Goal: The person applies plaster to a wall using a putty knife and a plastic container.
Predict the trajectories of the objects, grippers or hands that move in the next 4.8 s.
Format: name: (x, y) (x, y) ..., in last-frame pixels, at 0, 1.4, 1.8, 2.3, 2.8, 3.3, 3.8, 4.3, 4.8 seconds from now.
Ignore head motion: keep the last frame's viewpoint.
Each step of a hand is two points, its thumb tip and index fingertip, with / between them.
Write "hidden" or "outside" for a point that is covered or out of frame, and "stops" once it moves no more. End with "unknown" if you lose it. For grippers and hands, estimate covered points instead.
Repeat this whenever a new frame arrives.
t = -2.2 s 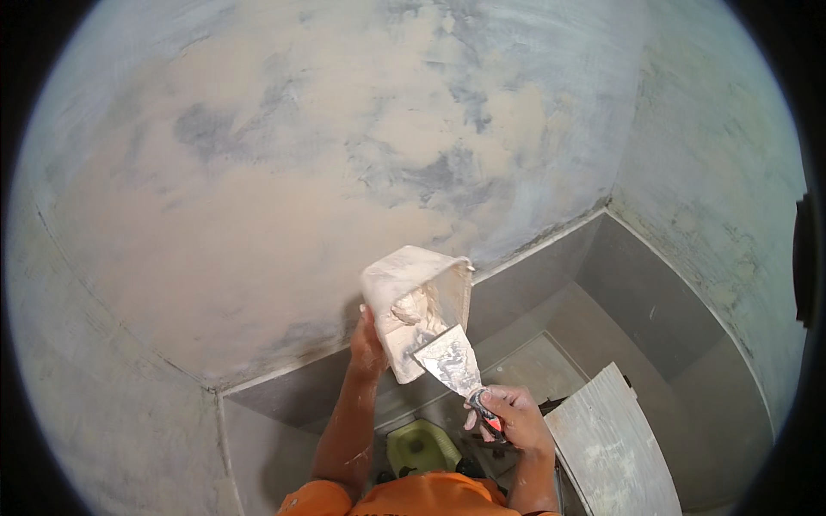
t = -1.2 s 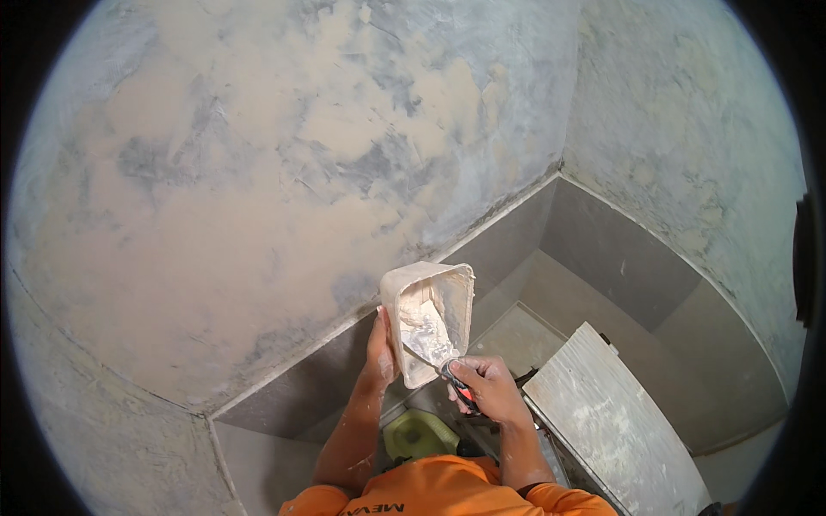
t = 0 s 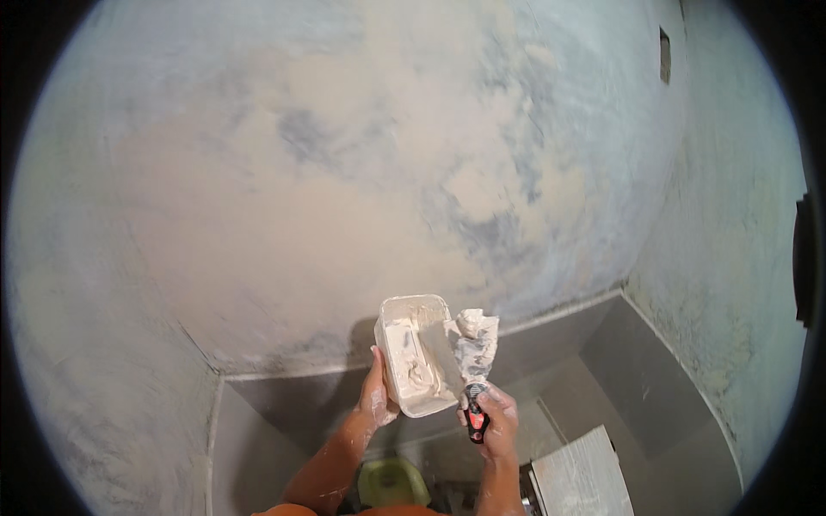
translucent plastic plaster container: (418, 355) (148, 217) (187, 171) (201, 171) (156, 180) (133, 200) (152, 227) (189, 260) (173, 238)
putty knife with red and black handle: (475, 374) outside outside outside outside (409, 96) (340, 125) (310, 290) (315, 307)
left hand: (375, 348)/(412, 343) (76, 259)/(142, 208) (112, 192)/(160, 160) (112, 201)/(169, 165) (74, 221)/(136, 174) (53, 251)/(117, 189) (71, 274)/(129, 208) (125, 299)/(163, 241) (112, 288)/(163, 223)
right hand: (486, 396)/(470, 390) (379, 14)/outside (382, 4)/outside (377, 38)/outside (391, 11)/outside (426, 163)/(415, 95) (388, 163)/(350, 141) (344, 316)/(330, 279) (371, 365)/(346, 298)

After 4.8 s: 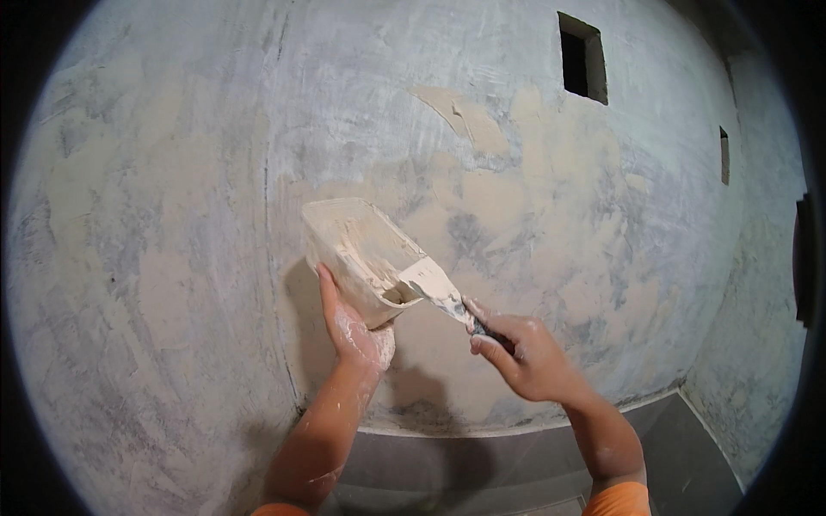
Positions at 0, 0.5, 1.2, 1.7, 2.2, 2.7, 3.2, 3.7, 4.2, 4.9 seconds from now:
translucent plastic plaster container: (364, 259) (341, 245) (376, 228) (380, 235) (374, 235) (385, 242) (387, 248) (389, 245) (385, 242) (382, 246)
putty knife with red and black handle: (456, 308) (494, 263) (492, 182) (516, 136) (520, 163) (515, 210) (518, 251) (502, 153) (494, 177) (491, 177)
left hand: (315, 267)/(349, 251) (285, 249)/(316, 236) (312, 226)/(350, 218) (323, 231)/(357, 218) (322, 220)/(359, 218) (331, 222)/(370, 223) (339, 230)/(374, 233) (335, 223)/(375, 225) stops
right hand: (480, 343)/(472, 308) (516, 302)/(507, 261) (504, 216)/(495, 182) (521, 168)/(519, 143) (528, 196)/(523, 171) (517, 229)/(522, 206) (514, 262)/(525, 237) (500, 172)/(507, 156) (492, 205)/(496, 185) (492, 203)/(497, 188)

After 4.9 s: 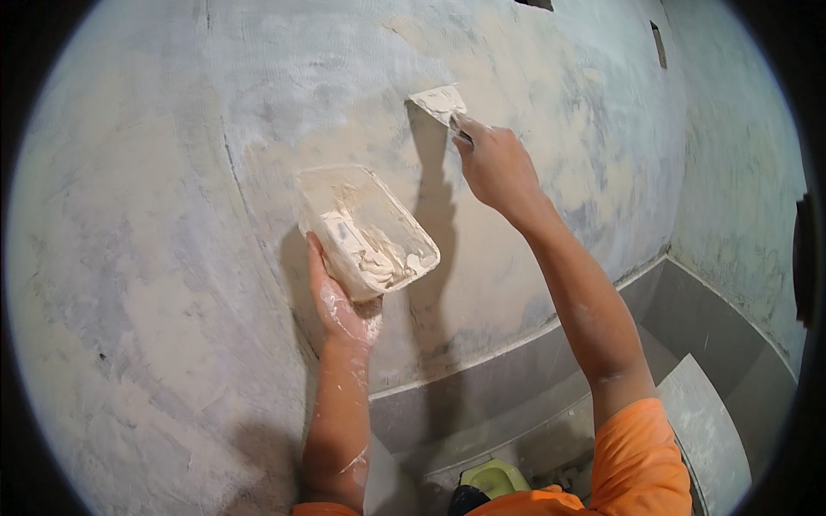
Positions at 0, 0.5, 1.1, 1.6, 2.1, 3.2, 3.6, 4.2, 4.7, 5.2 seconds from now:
translucent plastic plaster container: (366, 233) (369, 229) (367, 220) (364, 231) (361, 230) (366, 235) (363, 257) (406, 137) (370, 90) (381, 113)
putty knife with red and black handle: (452, 120) (453, 143) (484, 175) (466, 110) (434, 55) (497, 183) (478, 93) (486, 57) (508, 135) (497, 55)
left hand: (308, 235)/(342, 215) (310, 232)/(346, 211) (304, 233)/(344, 209) (303, 238)/(337, 214) (305, 237)/(339, 212) (309, 243)/(340, 218) (310, 254)/(337, 232) (343, 133)/(376, 110) (322, 72)/(342, 77) (332, 97)/(352, 101)
right hand: (463, 147)/(461, 129) (468, 165)/(464, 146) (491, 189)/(489, 164) (472, 135)/(469, 112) (444, 77)/(443, 64) (504, 194)/(504, 174) (481, 119)/(484, 93) (491, 82)/(487, 60) (520, 166)/(520, 127) (516, 84)/(506, 58)

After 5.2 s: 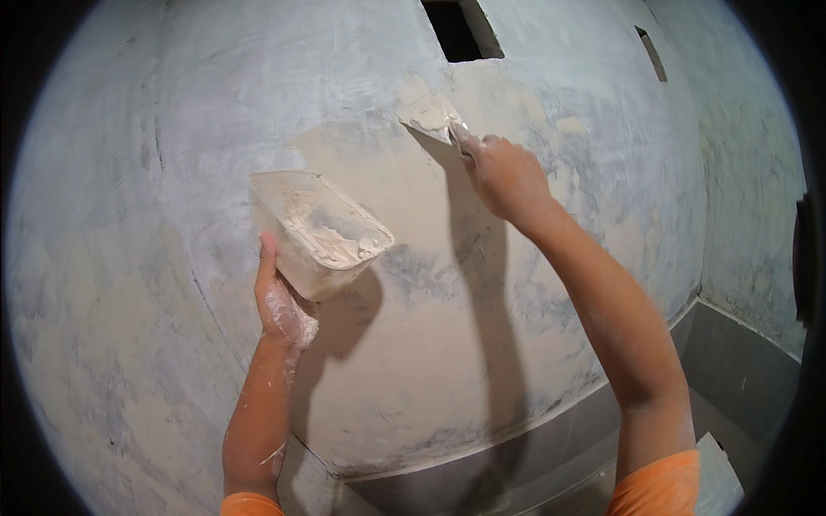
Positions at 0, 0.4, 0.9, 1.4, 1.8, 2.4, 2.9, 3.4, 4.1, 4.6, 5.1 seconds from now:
translucent plastic plaster container: (320, 235) (323, 233) (323, 236) (321, 237) (318, 246) (323, 248) (322, 244) (320, 250) (318, 259) (332, 259) (331, 274)
putty knife with red and black handle: (449, 134) (524, 294) (433, 128) (473, 204) (467, 248) (418, 198) (412, 153) (454, 227) (452, 229) (443, 228) (398, 133)
left hand: (261, 234)/(297, 222) (260, 235)/(297, 217) (261, 238)/(297, 223) (260, 237)/(295, 223) (257, 248)/(292, 233) stops
right hand: (475, 164)/(461, 135) (530, 314)/(528, 284) (444, 164)/(438, 132) (475, 231)/(476, 197) (461, 275)/(466, 241) (421, 233)/(422, 205) (414, 181)/(417, 154) (456, 245)/(455, 228) (456, 251)/(457, 229) (439, 254)/(444, 223) (404, 156)/(405, 137)

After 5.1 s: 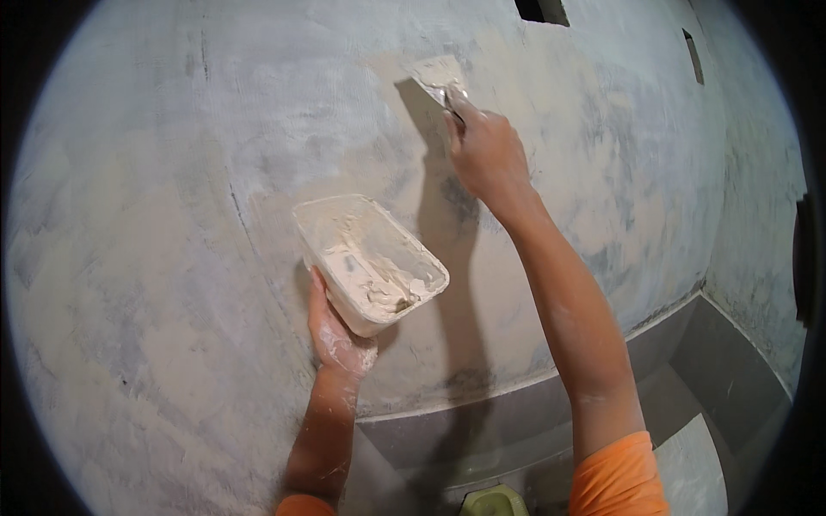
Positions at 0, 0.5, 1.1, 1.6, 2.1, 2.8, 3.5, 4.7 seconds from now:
translucent plastic plaster container: (369, 263) (362, 277) (389, 322) (459, 369) (464, 382) (407, 393) (420, 424) (430, 431)
putty knife with red and black handle: (449, 97) (484, 230) (506, 313) (512, 384) (506, 379) (476, 427) (454, 461) (462, 463)
left hand: (310, 272)/(342, 247) (306, 287)/(334, 264) (354, 342)/(361, 322) (417, 362)/(443, 352) (424, 374)/(448, 365) (369, 397)/(395, 380) (378, 430)/(399, 408) (394, 436)/(407, 413)
right hand: (456, 126)/(456, 101) (481, 250)/(486, 216) (502, 333)/(510, 308) (518, 389)/(505, 386) (504, 395)/(508, 379) (485, 416)/(481, 453) (469, 446)/(462, 476) (475, 443)/(468, 475)

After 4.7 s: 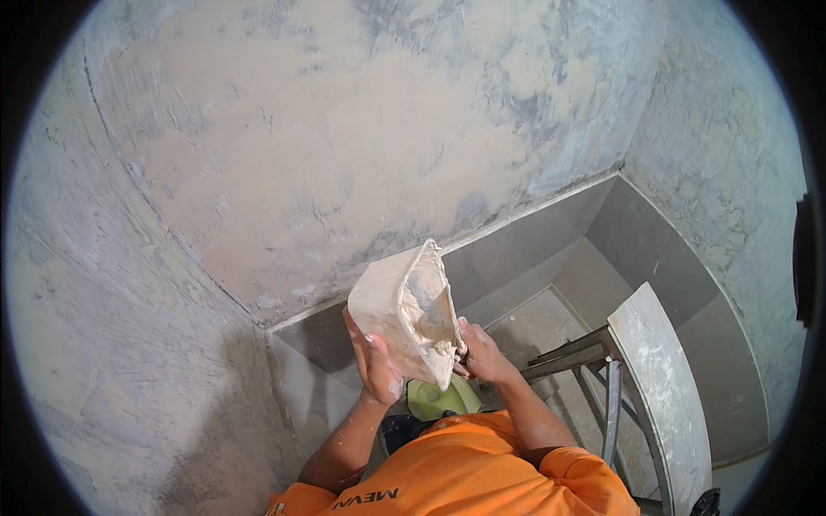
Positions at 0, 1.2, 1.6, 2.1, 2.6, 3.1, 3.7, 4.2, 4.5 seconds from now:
translucent plastic plaster container: (407, 313) (402, 318) (350, 297) (343, 297) (353, 300) (351, 298) (343, 285) (302, 283) (320, 296)
putty knife with red and black handle: (450, 347) (448, 342) (447, 309) (437, 307) (420, 300) (402, 353) (411, 288) (410, 337) (440, 324)
left hand: (364, 335)/(366, 299) (373, 333)/(364, 295) (304, 322)/(319, 289) (302, 303)/(314, 282) (311, 299)/(329, 277) (322, 295)/(320, 273) (294, 295)/(324, 272) (253, 300)/(280, 270) (277, 297)/(282, 275)
right hand: (462, 317)/(461, 362) (444, 304)/(442, 343) (448, 314)/(445, 330) (448, 323)/(448, 311) (434, 313)/(438, 293) (408, 355)/(415, 360) (426, 318)/(419, 308) (438, 348)/(421, 328) (462, 341)/(451, 318)

